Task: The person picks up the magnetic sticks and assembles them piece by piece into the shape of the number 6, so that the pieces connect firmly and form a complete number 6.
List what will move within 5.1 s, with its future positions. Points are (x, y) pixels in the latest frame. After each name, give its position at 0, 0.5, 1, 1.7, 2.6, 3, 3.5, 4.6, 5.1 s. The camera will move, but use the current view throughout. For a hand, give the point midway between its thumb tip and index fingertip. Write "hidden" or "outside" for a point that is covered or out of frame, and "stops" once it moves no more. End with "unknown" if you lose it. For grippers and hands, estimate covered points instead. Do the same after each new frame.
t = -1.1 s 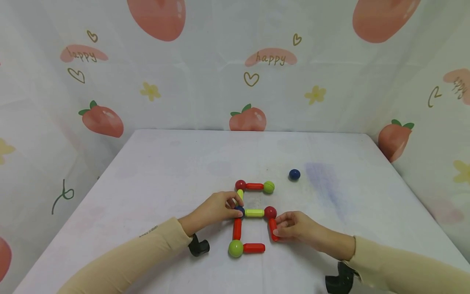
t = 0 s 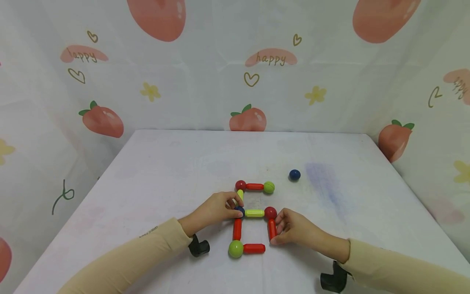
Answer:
left hand: (240, 214) (240, 214) (240, 214) (240, 214) (240, 214) (240, 214) (241, 214) (248, 254) (248, 254)
right hand: (273, 235) (272, 235) (273, 235) (285, 186) (288, 174) stops

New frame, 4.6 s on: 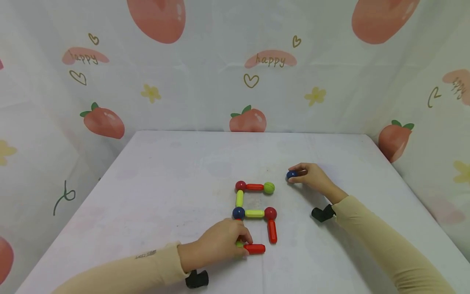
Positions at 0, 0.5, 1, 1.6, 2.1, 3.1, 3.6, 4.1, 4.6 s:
dark blue magnetic ball: (292, 176) (292, 175) (291, 175) (284, 189) (275, 221) (274, 250) stops
right hand: (288, 176) (288, 176) (287, 175) (279, 190) (269, 223) (270, 254) (268, 254) (274, 240) (272, 235)

